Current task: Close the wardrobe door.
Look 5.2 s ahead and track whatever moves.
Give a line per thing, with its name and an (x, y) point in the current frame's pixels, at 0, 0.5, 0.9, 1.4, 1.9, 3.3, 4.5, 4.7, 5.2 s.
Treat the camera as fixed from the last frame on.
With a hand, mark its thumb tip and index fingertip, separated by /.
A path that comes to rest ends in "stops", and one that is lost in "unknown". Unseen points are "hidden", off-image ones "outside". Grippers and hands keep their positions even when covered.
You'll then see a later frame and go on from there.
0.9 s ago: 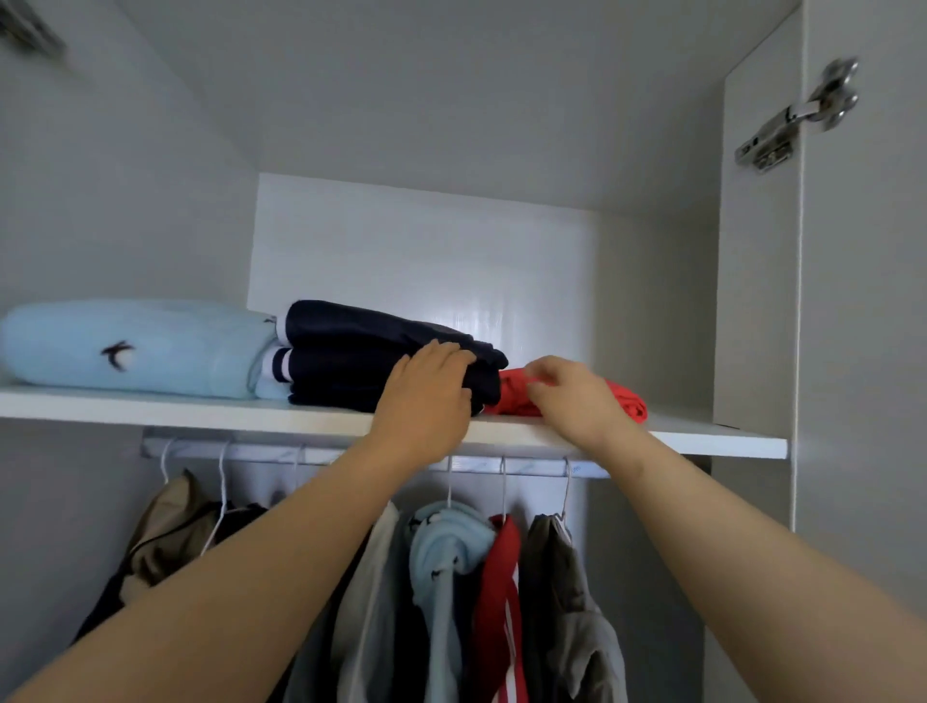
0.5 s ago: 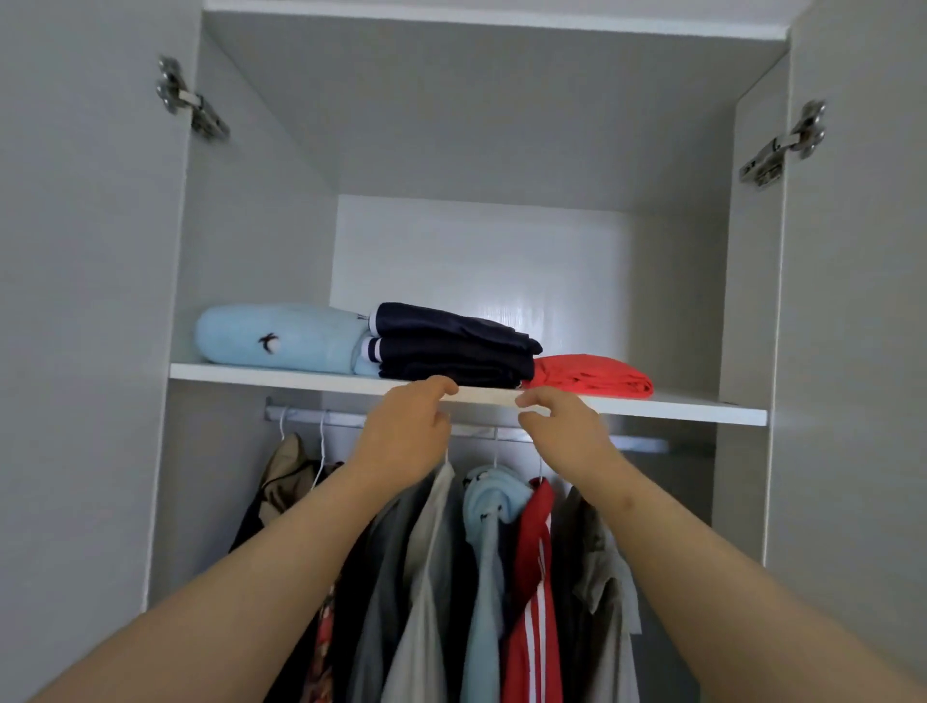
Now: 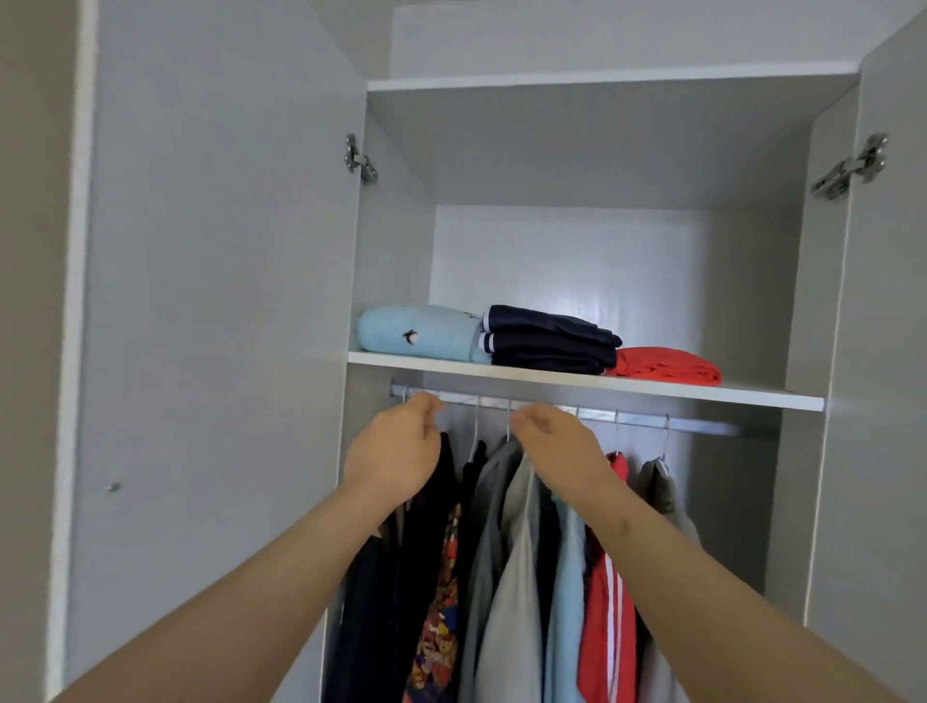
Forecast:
white wardrobe door with black knob: (214, 370) (285, 360) (293, 391) (324, 389) (417, 387) (438, 379) (630, 489) stops
white wardrobe door with black knob: (879, 384) (879, 384) (879, 384) (879, 384) (879, 384) (879, 384) outside (909, 495) (735, 444)
left hand: (425, 409)/(435, 398) (86, 421)/(104, 382) (113, 430)/(120, 398) (206, 448)/(199, 383) (486, 468)/(449, 396) (563, 430)/(532, 381) outside outside (626, 508)/(638, 490)
right hand: (511, 410)/(503, 416) (240, 412)/(235, 412) (240, 449)/(243, 432) (330, 478)/(326, 462) (529, 483)/(517, 470) (597, 495)/(589, 485) outside outside (701, 531)/(710, 542)

